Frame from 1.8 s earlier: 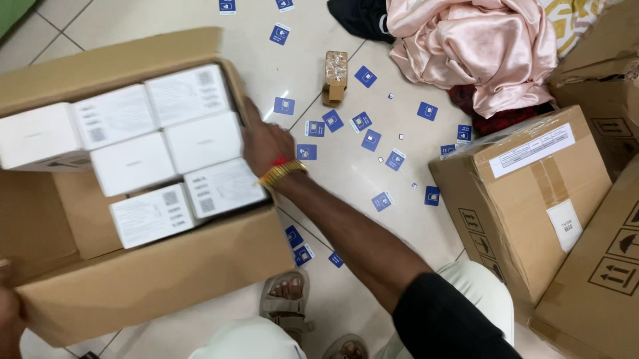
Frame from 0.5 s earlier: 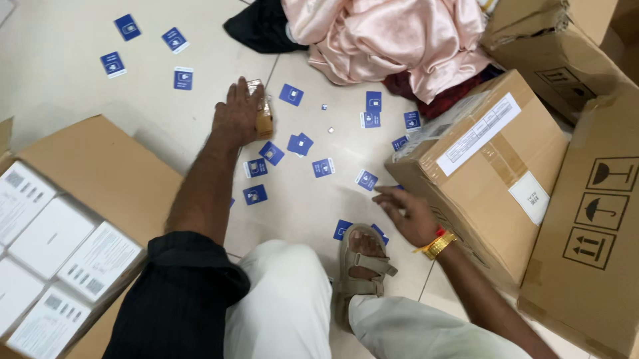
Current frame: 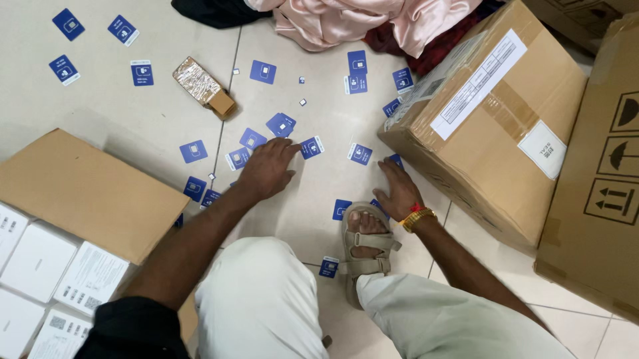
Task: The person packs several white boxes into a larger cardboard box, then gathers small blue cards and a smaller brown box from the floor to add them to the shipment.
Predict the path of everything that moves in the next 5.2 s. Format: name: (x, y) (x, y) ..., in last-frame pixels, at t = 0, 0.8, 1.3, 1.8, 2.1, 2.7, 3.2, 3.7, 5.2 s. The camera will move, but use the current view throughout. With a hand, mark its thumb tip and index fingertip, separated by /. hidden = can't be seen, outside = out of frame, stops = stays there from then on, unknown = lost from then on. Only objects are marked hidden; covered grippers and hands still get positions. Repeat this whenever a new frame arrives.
bunch of small blue cards: hidden (322, 163) (373, 210) (359, 231) (354, 239) (355, 236) (358, 237) (361, 234) (336, 199)
left hand: (291, 172)/(295, 142) (328, 171)/(330, 158) (364, 222)/(379, 197) (359, 242)/(360, 215) (351, 247)/(350, 229) (347, 221)/(353, 221) (360, 227)/(367, 215) (363, 222)/(371, 206) (358, 201)/(353, 195)
right hand: (374, 192)/(377, 164) (420, 238)/(423, 214) (386, 245)/(401, 224) (389, 242)/(401, 226) (388, 247)/(396, 229) (353, 241)/(365, 225) (359, 251)/(385, 211) (362, 274)/(393, 204) (382, 243)/(414, 206)

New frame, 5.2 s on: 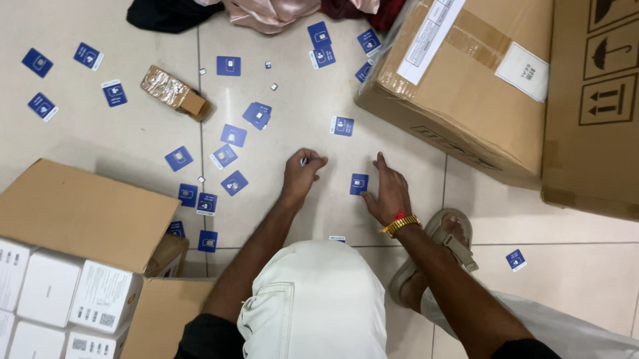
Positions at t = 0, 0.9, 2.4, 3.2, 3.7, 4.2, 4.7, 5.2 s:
sealed cardboard box with white labels: (459, 82) (459, 82) (459, 82) (459, 82) (459, 82) (459, 82) (459, 82) outside
pink satin cloth: (275, 12) (275, 12) (275, 12) outside outside outside outside outside
bunch of small blue cards: (305, 162) (332, 183) (293, 9) (271, 18) (304, 17) (294, 4) (296, 5) outside
left hand: (325, 159)/(320, 155) (343, 185)/(345, 169) (300, 25)/outside (287, 18)/(284, 8) (304, 22)/(300, 11) (293, 9)/outside outside outside
right hand: (360, 195)/(381, 151) (368, 190)/(385, 136) (341, 1)/outside outside/(335, 1) outside outside outside outside

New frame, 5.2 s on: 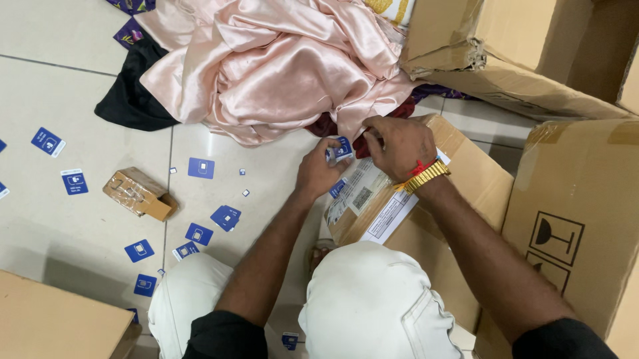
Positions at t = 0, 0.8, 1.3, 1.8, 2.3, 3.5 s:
sealed cardboard box with white labels: (424, 204) (429, 206) (429, 209) (440, 208) (445, 204) outside
bunch of small blue cards: (337, 152) (302, 161) (333, 159) (315, 164) (339, 169) outside
left hand: (346, 161)/(337, 146) (316, 168)/(311, 155) (336, 166)/(330, 152) (334, 171)/(334, 154) (336, 173)/(334, 158) (96, 358)/(85, 288)
right hand: (366, 138)/(366, 126) (370, 141)/(369, 134) (359, 179)/(357, 159) (387, 201)/(386, 187) (392, 190)/(384, 172) outside

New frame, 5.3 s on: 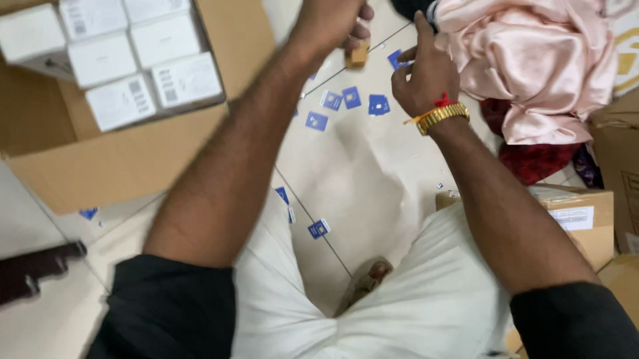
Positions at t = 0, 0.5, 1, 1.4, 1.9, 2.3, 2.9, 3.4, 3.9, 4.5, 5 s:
small brown box with white label: hidden (255, 214) (255, 214) (255, 214) (237, 200) (227, 201) stops
bunch of small blue cards: hidden (210, 256) (230, 271) (230, 269) (206, 284) (208, 248) (210, 284) (228, 271) (266, 253) (260, 253) (243, 261)
left hand: outside/(373, 7) (232, 254)/(228, 250) (239, 275)/(212, 265) (237, 272)/(219, 265) (206, 272)/(202, 264) (220, 252)/(197, 241) (198, 276)/(199, 267) (201, 263)/(221, 252) (269, 256)/(261, 245) (264, 257)/(262, 252) (244, 256)/(247, 240)
right hand: (403, 68)/(420, 13) (244, 166)/(247, 162) (243, 231)/(243, 221) (262, 230)/(251, 212) (219, 237)/(221, 199) (275, 251)/(267, 232) (274, 248)/(264, 234) (226, 273)/(228, 228) (274, 228)/(265, 202) (280, 221)/(265, 208) (256, 253)/(248, 238)

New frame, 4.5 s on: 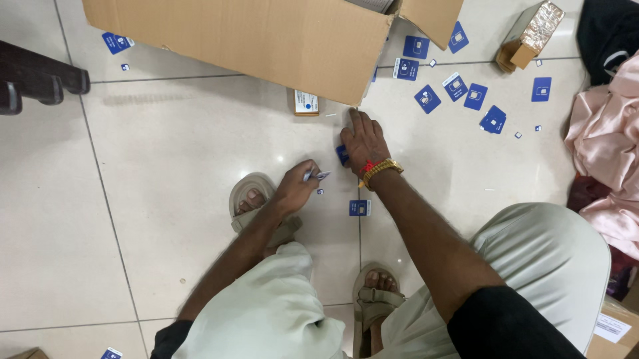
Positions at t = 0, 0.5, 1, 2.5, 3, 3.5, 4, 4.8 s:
bunch of small blue cards: (315, 177) (304, 173) (306, 180) (316, 193) (342, 167) (442, 82) (450, 83) (465, 76)
left hand: (317, 182)/(316, 176) (308, 169)/(315, 156) (305, 155)/(317, 158) (312, 192)/(316, 186) (358, 138)/(353, 153) (468, 69)/(462, 72) (473, 77)/(469, 72) (467, 87)/(464, 73)
right hand: (352, 159)/(347, 138) (327, 174)/(326, 156) (311, 183)/(323, 128) (360, 184)/(367, 178) (371, 152)/(379, 145) (447, 85)/(478, 81) (484, 96)/(514, 90) (473, 117)/(504, 93)

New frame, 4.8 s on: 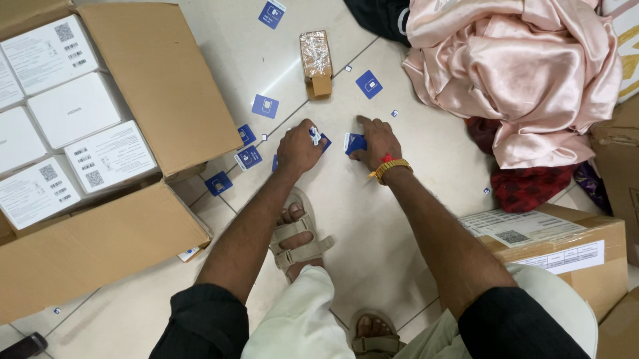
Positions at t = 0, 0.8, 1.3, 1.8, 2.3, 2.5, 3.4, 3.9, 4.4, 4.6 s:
bunch of small blue cards: (316, 137) (314, 163) (314, 174) (318, 172) (322, 181) (314, 183) (315, 192) (312, 193) stops
left hand: (325, 144)/(313, 134) (320, 163)/(317, 148) (297, 153)/(319, 146) (307, 148)/(319, 143) (310, 159)/(333, 155) (298, 155)/(317, 167) (291, 160)/(324, 174) (293, 159)/(328, 165) (285, 164)/(330, 161) (283, 163)/(330, 173)
right hand: (353, 160)/(362, 118) (333, 164)/(339, 154) (325, 167)/(336, 151) (333, 151)/(339, 153) (335, 158)/(335, 159) (328, 163)/(335, 142) (321, 217)/(318, 147) (318, 215)/(322, 145) (319, 206)/(326, 141) (317, 225)/(320, 138)

